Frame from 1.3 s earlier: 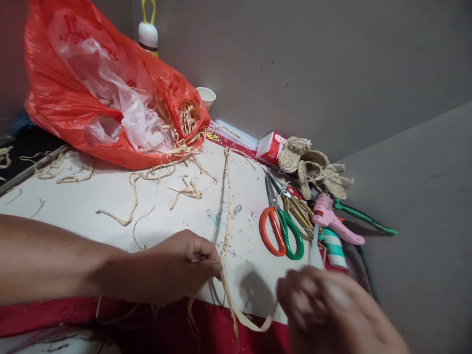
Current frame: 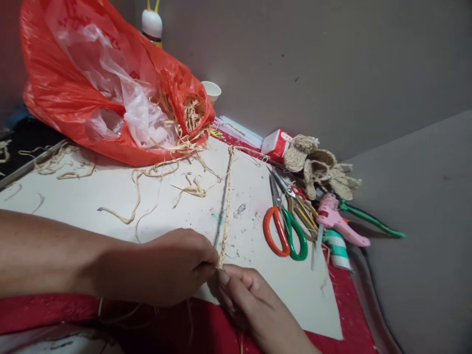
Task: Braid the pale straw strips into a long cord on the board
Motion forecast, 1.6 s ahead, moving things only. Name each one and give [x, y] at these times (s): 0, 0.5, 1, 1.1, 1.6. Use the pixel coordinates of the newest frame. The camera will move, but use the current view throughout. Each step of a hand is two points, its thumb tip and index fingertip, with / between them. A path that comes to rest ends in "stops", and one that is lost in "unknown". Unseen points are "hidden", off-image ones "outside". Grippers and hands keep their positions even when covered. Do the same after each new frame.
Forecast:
left hand: [211, 269]/[202, 286] [214, 283]/[211, 293] [215, 292]/[219, 284] [216, 289]/[219, 280] [215, 270]/[214, 282]
right hand: [217, 267]/[232, 306] [211, 267]/[209, 309] [209, 270]/[203, 298] [214, 270]/[207, 294] [225, 272]/[219, 296]

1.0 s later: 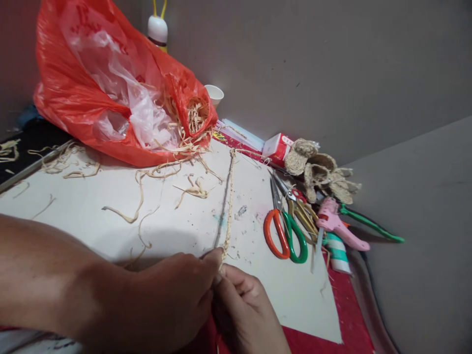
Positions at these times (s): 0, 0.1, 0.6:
left hand: [216, 291]/[220, 283] [217, 289]/[220, 280] [217, 269]/[216, 282]
right hand: [211, 269]/[205, 297] [216, 269]/[208, 293] [226, 272]/[220, 296]

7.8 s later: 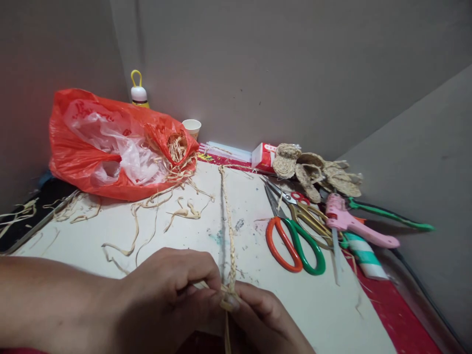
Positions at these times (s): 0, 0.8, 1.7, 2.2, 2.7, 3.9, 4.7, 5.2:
braided pale straw cord: [230, 236] [230, 234] [221, 234] [219, 233] [222, 235] [222, 232] [221, 229] [227, 239]
left hand: [212, 289]/[205, 307] [215, 290]/[208, 296] [230, 291]/[215, 317] [213, 298]/[203, 305] [220, 301]/[207, 315] [233, 289]/[209, 298] [205, 290]/[199, 308] [210, 322]/[213, 335]
right hand: [228, 290]/[209, 314] [228, 291]/[211, 316] [218, 293]/[216, 326] [215, 297]/[232, 334] [206, 321]/[210, 351] [248, 293]/[227, 281] [208, 288]/[224, 329] [219, 295]/[231, 339]

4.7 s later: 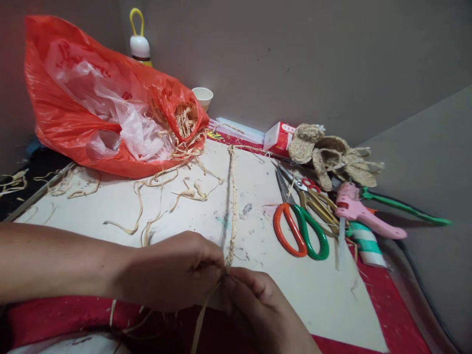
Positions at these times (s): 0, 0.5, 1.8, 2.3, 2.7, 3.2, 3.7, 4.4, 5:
braided pale straw cord: [234, 212] [242, 224] [242, 227] [235, 230] [232, 229] [235, 224] [238, 220] [225, 228] [222, 238]
left hand: [214, 274]/[208, 291] [220, 306]/[224, 317] [198, 293]/[206, 239] [229, 304]/[218, 318] [224, 293]/[221, 316] [241, 289]/[220, 303] [244, 289]/[221, 296] [224, 287]/[205, 297] [216, 292]/[205, 299]
right hand: [220, 274]/[233, 310] [230, 280]/[240, 319] [233, 291]/[225, 312] [228, 297]/[236, 323] [226, 300]/[223, 323] [229, 296]/[235, 322] [240, 284]/[243, 307] [226, 204]/[221, 207] [171, 184]/[170, 191]

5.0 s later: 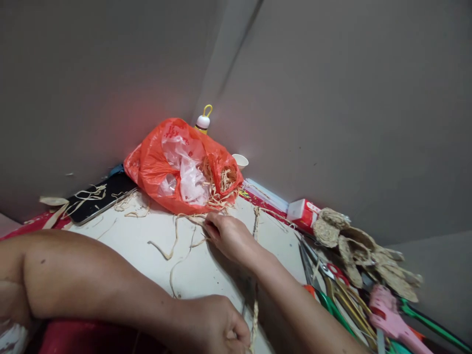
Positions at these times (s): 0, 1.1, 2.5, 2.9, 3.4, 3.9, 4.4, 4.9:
braided pale straw cord: [256, 300] [255, 306] [267, 283] [266, 280] [267, 281] [264, 277] [270, 280] [269, 278]
long bent pale straw strip: [170, 254] [170, 254] outside outside outside outside outside outside
right hand: [210, 226]/[208, 233] [205, 237]/[194, 225] outside outside outside outside [265, 349]/outside [262, 348]/outside

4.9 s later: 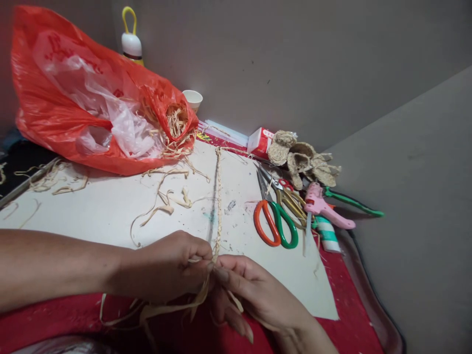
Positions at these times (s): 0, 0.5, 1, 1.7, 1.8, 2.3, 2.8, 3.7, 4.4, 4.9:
long bent pale straw strip: [234, 299] [230, 324] hidden hidden hidden hidden hidden hidden hidden hidden
left hand: [211, 271]/[203, 288] [206, 268]/[195, 280] [215, 277]/[197, 281] [207, 267]/[194, 279] [205, 266]/[194, 278] [210, 264]/[202, 280] [225, 271]/[203, 278] [222, 272]/[200, 283] [203, 270]/[190, 281] [203, 278]/[200, 287]
right hand: [214, 264]/[212, 291] [215, 264]/[221, 291] [214, 261]/[211, 284] [208, 272]/[211, 300] [206, 274]/[206, 299] [204, 276]/[199, 261] [253, 271]/[236, 283] [219, 272]/[214, 293] [212, 262]/[223, 298] [203, 265]/[211, 302]

